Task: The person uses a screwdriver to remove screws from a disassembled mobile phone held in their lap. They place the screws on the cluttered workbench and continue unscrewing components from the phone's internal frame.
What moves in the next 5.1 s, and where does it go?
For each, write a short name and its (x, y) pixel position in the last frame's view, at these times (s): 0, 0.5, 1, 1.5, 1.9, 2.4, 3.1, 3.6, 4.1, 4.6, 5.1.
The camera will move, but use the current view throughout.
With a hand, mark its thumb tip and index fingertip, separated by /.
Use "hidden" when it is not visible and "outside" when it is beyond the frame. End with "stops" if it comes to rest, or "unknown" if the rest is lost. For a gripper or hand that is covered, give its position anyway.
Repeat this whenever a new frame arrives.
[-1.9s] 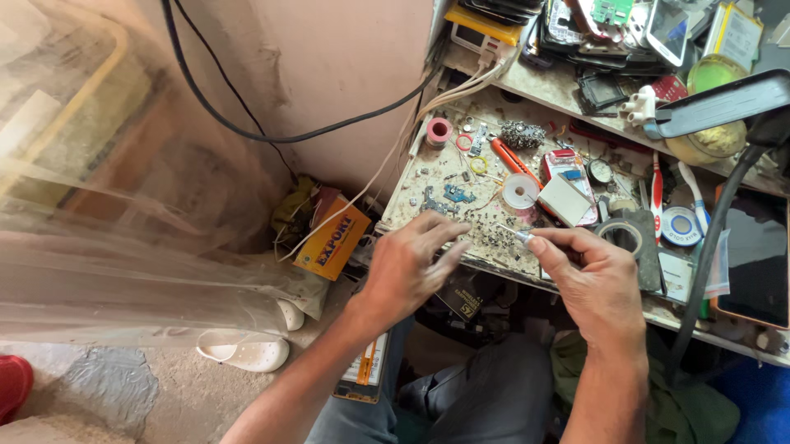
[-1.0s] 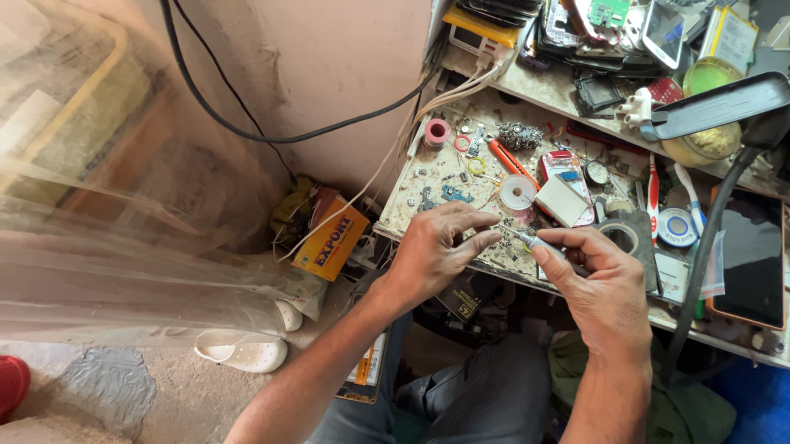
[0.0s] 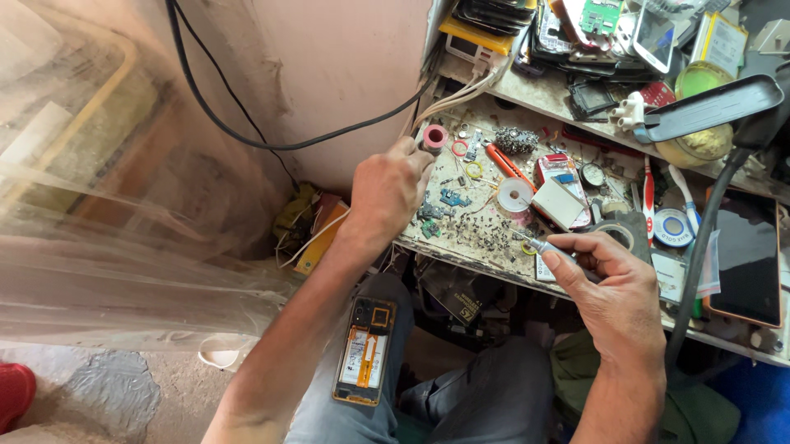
small precision screwdriver: (547, 249) (551, 252) (542, 254) (524, 246) (521, 243) (534, 244) (538, 247) stops
left hand: (434, 170)/(429, 163) (426, 203)/(429, 193) (444, 253)/(445, 241) (443, 254)/(445, 241) (444, 254)/(445, 242) (451, 246)/(451, 234) (492, 236)/(492, 229) (500, 234)/(502, 222) (488, 230)/(487, 222) (501, 238)/(501, 231) (482, 233)/(483, 223)
right hand: (549, 260)/(553, 242) (553, 258)/(554, 243) (535, 257)/(539, 244) (511, 249)/(521, 230) (504, 243)/(516, 226) (525, 246)/(531, 235) (543, 252)/(541, 240) (541, 254)/(539, 243) (535, 252)/(536, 241) (537, 253)/(530, 241) (542, 251)/(538, 241)

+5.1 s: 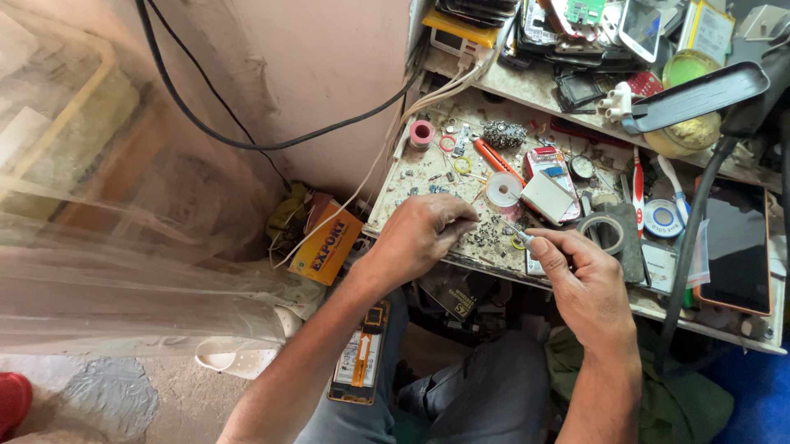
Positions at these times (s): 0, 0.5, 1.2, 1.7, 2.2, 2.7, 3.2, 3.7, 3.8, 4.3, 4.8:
small precision screwdriver: (532, 243) (533, 248) (517, 264) (520, 260) (536, 261) (539, 262) (525, 259) (517, 260) (510, 258) (495, 251) (510, 239)
left hand: (474, 228)/(475, 218) (454, 209)/(452, 199) (444, 239)/(458, 246) (437, 234)/(451, 241) (412, 174)/(410, 169) (410, 154)/(409, 150) (446, 250)/(447, 240) (447, 248)/(451, 235) (448, 246)/(451, 231) (441, 244)/(448, 228) (469, 229)/(470, 222)
right hand: (534, 244)/(530, 234) (534, 250)/(530, 240) (511, 273)/(519, 254) (513, 266)/(521, 247) (533, 268)/(540, 248) (539, 269)/(544, 251) (523, 263)/(531, 246) (511, 262)/(518, 245) (503, 263)/(511, 246) (490, 256)/(498, 239) (511, 246)/(513, 234)

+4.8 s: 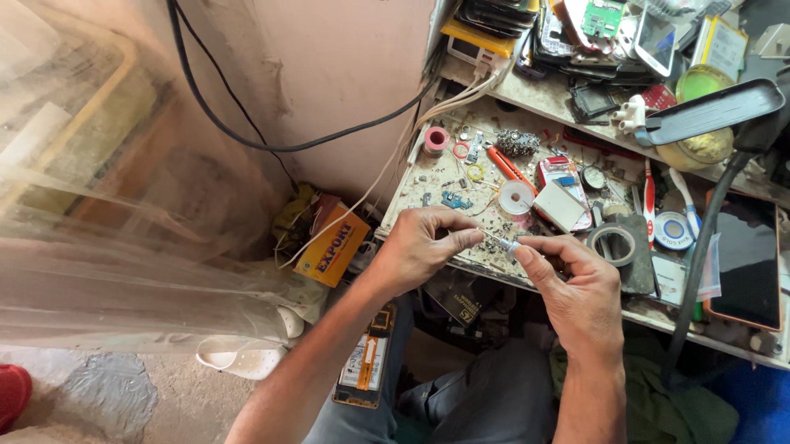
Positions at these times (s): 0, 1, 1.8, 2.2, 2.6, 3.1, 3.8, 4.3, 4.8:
small precision screwdriver: (518, 248) (526, 255) (528, 272) (525, 279) (525, 289) (530, 307) (518, 339) (490, 356) (440, 394)
opened smartphone with exposed battery and orange flex cable: (365, 356) (365, 356) (365, 356) (365, 356) (365, 356) (365, 356) (365, 356) (365, 356) (373, 336)
left hand: (478, 236)/(479, 230) (478, 242)/(474, 228) (463, 251)/(477, 252) (464, 259)/(477, 260) (468, 271)/(475, 271) (469, 286)/(474, 282) (456, 318)/(463, 315) (432, 339)/(442, 326) (376, 357)/(350, 317)
right hand: (520, 255)/(521, 243) (537, 246)/(527, 244) (530, 277)/(539, 264) (524, 283)/(531, 268) (524, 294)/(533, 278) (528, 311)/(541, 295) (514, 342)/(526, 325) (487, 355)/(496, 341) (437, 396)/(440, 381)

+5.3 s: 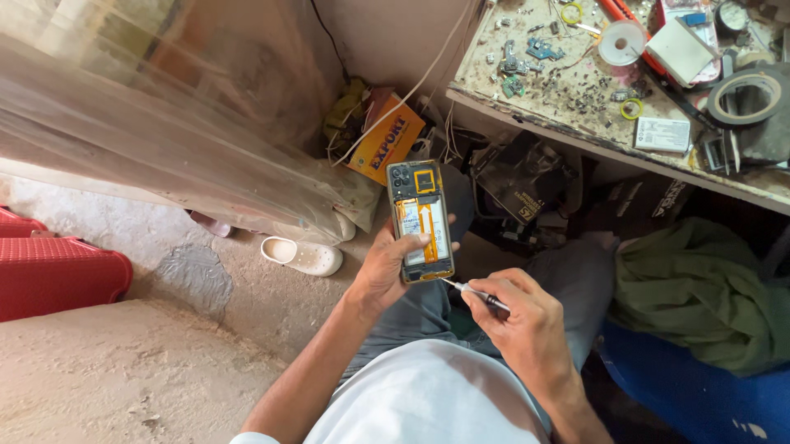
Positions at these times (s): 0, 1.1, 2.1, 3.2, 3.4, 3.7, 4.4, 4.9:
small precision screwdriver: (475, 294) (464, 291) (452, 289) (456, 290) (459, 289) (459, 289) (461, 288) (620, 193)
opened smartphone with exposed battery and orange flex cable: (421, 222) (423, 224) (419, 227) (417, 233) (417, 231) (415, 229) (418, 228) (406, 229)
left hand: (425, 239)/(427, 205) (428, 258)/(427, 198) (427, 260)/(426, 201) (424, 262)/(421, 199) (425, 259)/(422, 198) (424, 260)/(421, 198) (424, 258)/(421, 196) (415, 251)/(412, 196)
right hand: (467, 297)/(474, 283) (454, 293)/(466, 287) (449, 287)/(459, 282) (442, 295)/(452, 270) (447, 293)/(456, 271) (444, 291)/(453, 267) (445, 291)/(456, 278) (618, 209)/(627, 192)

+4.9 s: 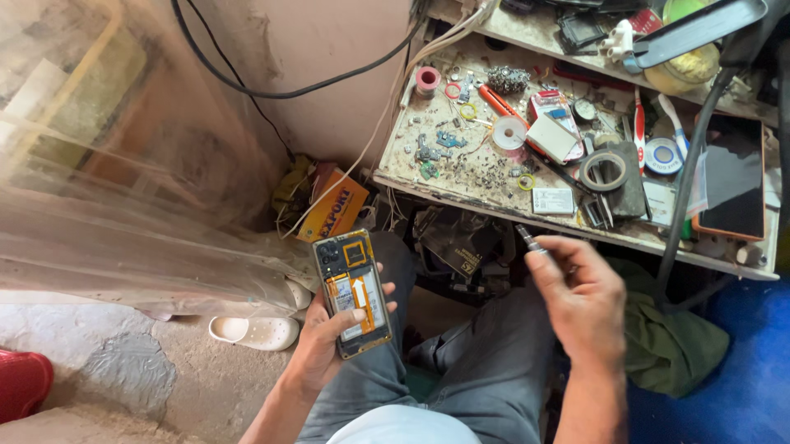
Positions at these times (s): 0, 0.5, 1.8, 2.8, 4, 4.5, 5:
small precision screwdriver: (533, 244) (582, 225) (524, 207) (540, 204) (453, 320) (449, 323) (450, 315)
opened smartphone with exposed battery and orange flex cable: (353, 294) (365, 293) (369, 297) (370, 299) (413, 310) (410, 312) (410, 319)
left hand: (362, 315)/(357, 261) (373, 297)/(371, 272) (375, 296)/(371, 277) (375, 296)/(367, 277) (410, 309)/(420, 305) (408, 311)/(415, 307) (406, 314)/(417, 315)
right hand: (534, 258)/(539, 243) (566, 229)/(573, 210) (517, 214)/(506, 189) (524, 204)/(530, 186) (447, 329)/(447, 312) (446, 330)/(451, 314) (451, 326)/(448, 306)

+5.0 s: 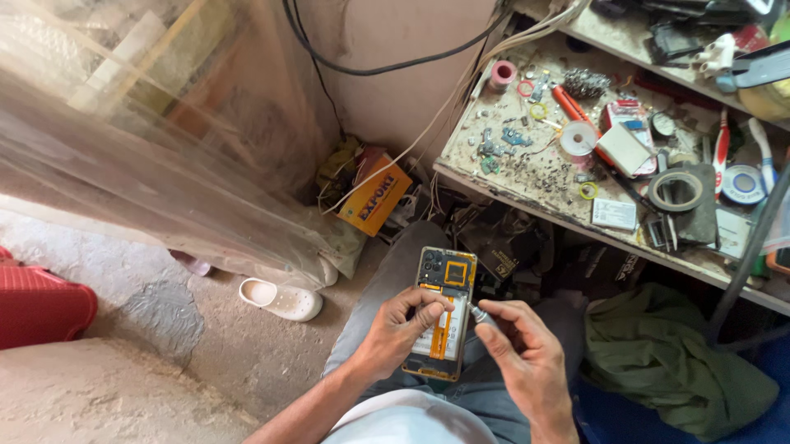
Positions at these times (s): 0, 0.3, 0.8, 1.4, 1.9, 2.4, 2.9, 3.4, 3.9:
small precision screwdriver: (483, 317) (466, 331) (515, 222) (587, 103) (608, 220) (607, 208) (594, 217) (612, 239) (510, 312)
opened smartphone with exposed battery and orange flex cable: (441, 314) (442, 325) (432, 318) (414, 311) (414, 301) (412, 302) (416, 300) (433, 295) (465, 302)
left hand: (438, 308)/(448, 312) (446, 322)/(448, 324) (437, 315)/(443, 314) (420, 312)/(424, 307) (420, 303)/(427, 293) (419, 305)/(426, 293) (419, 303)/(428, 290) (437, 293)/(443, 285) (470, 297)/(480, 289)
right hand: (483, 328)/(482, 308) (454, 334)/(456, 308) (501, 219)/(522, 225) (566, 103)/(570, 112) (585, 214)/(588, 203) (590, 210)/(605, 187) (578, 218)/(586, 198) (600, 247)/(600, 231) (504, 318)/(504, 302)

